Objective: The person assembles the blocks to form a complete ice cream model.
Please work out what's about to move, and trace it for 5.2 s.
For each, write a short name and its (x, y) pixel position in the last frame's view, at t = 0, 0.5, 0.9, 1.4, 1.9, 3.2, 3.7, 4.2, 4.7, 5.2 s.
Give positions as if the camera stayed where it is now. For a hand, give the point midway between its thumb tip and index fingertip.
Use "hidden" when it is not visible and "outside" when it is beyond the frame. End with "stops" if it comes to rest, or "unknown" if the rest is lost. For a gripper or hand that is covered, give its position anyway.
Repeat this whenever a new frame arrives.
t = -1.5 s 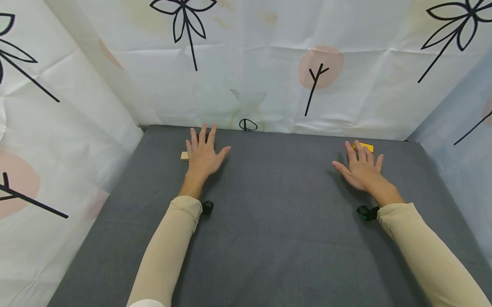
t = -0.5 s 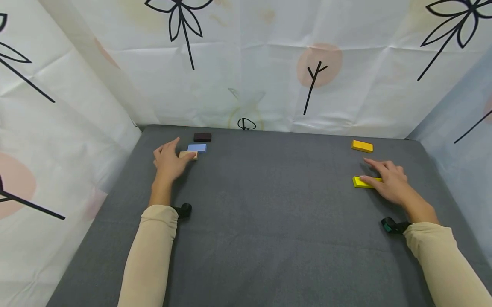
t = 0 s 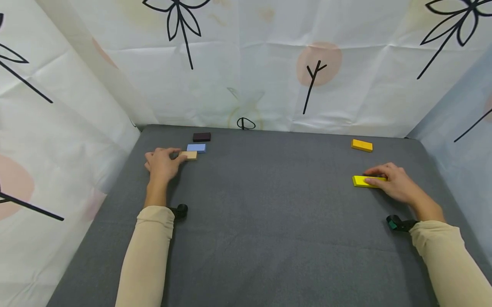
natural wood block: (188, 155) (189, 155) (190, 157) (197, 158) (208, 158) (240, 155) (252, 155) (264, 154) (275, 154) (278, 156)
long yellow block: (367, 182) (364, 180) (356, 179) (347, 178) (335, 177) (314, 180) (305, 182) (296, 182) (284, 182) (280, 183)
left hand: (180, 153) (182, 152) (184, 155) (191, 156) (202, 156) (234, 153) (246, 152) (258, 151) (268, 151) (272, 153)
right hand: (366, 177) (362, 177) (355, 176) (344, 175) (333, 174) (308, 174) (299, 173) (292, 171) (282, 172) (279, 171)

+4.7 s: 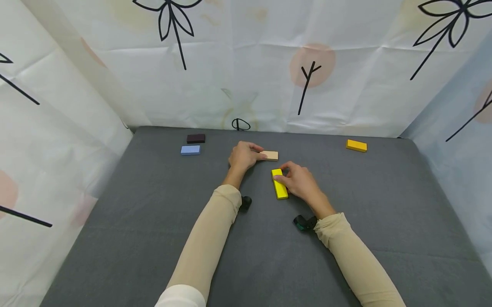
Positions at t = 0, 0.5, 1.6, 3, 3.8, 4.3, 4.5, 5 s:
natural wood block: (270, 155) (273, 157) (273, 159) (274, 165) stops
left hand: (263, 153) (267, 154) (265, 156) (265, 163) (259, 152) (256, 143) (251, 139) unknown
right hand: (277, 173) (274, 172) (279, 159) (280, 166) (277, 167) (272, 176) stops

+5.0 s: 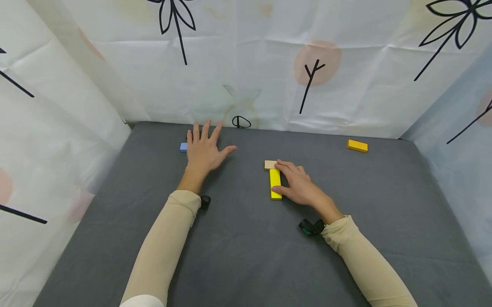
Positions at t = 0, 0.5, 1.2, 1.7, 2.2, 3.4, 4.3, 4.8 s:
light blue block: (184, 148) (184, 148) (184, 148) (193, 146) (200, 150) (228, 150) (247, 150) (259, 152)

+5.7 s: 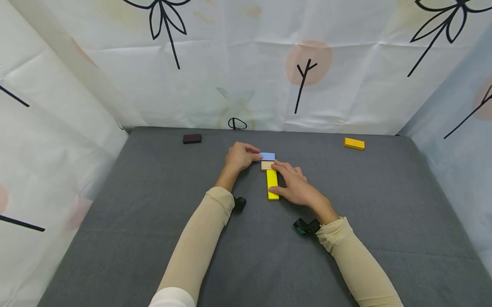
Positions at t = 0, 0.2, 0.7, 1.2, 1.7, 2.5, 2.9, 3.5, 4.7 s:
dark brown block: (192, 138) (192, 138) (192, 138) (192, 138) (192, 138) (192, 138) (192, 138) (192, 138) (203, 141)
left hand: (260, 154) (262, 155) (263, 155) (264, 155) (257, 143) (229, 133) (215, 132) (192, 132) (195, 140)

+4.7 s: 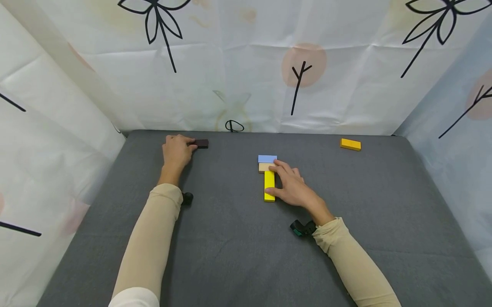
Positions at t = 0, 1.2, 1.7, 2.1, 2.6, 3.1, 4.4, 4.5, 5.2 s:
dark brown block: (200, 143) (229, 148) (240, 149) (249, 150) (255, 150) (260, 151) (269, 151) stops
left hand: (193, 142) (223, 146) (233, 146) (242, 147) (248, 147) (253, 149) (262, 149) stops

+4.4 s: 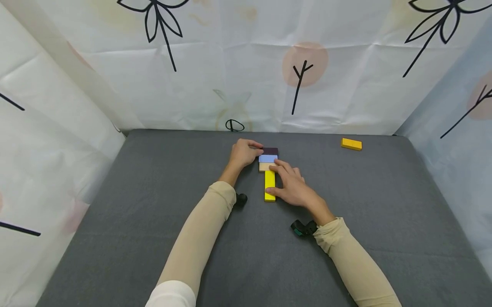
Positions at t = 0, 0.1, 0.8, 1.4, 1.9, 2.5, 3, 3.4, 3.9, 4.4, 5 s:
orange block: (351, 144) (351, 144) (351, 144) (351, 144) (351, 144) (351, 144) (351, 144) (349, 145) (345, 145) (335, 145) (324, 146)
left hand: (262, 148) (262, 149) (262, 148) (263, 147) (268, 159) (276, 175) unknown
right hand: (267, 179) (267, 179) (267, 178) (284, 167) (308, 154) (335, 146) (346, 143) (351, 144) (350, 145) (342, 146) (330, 146)

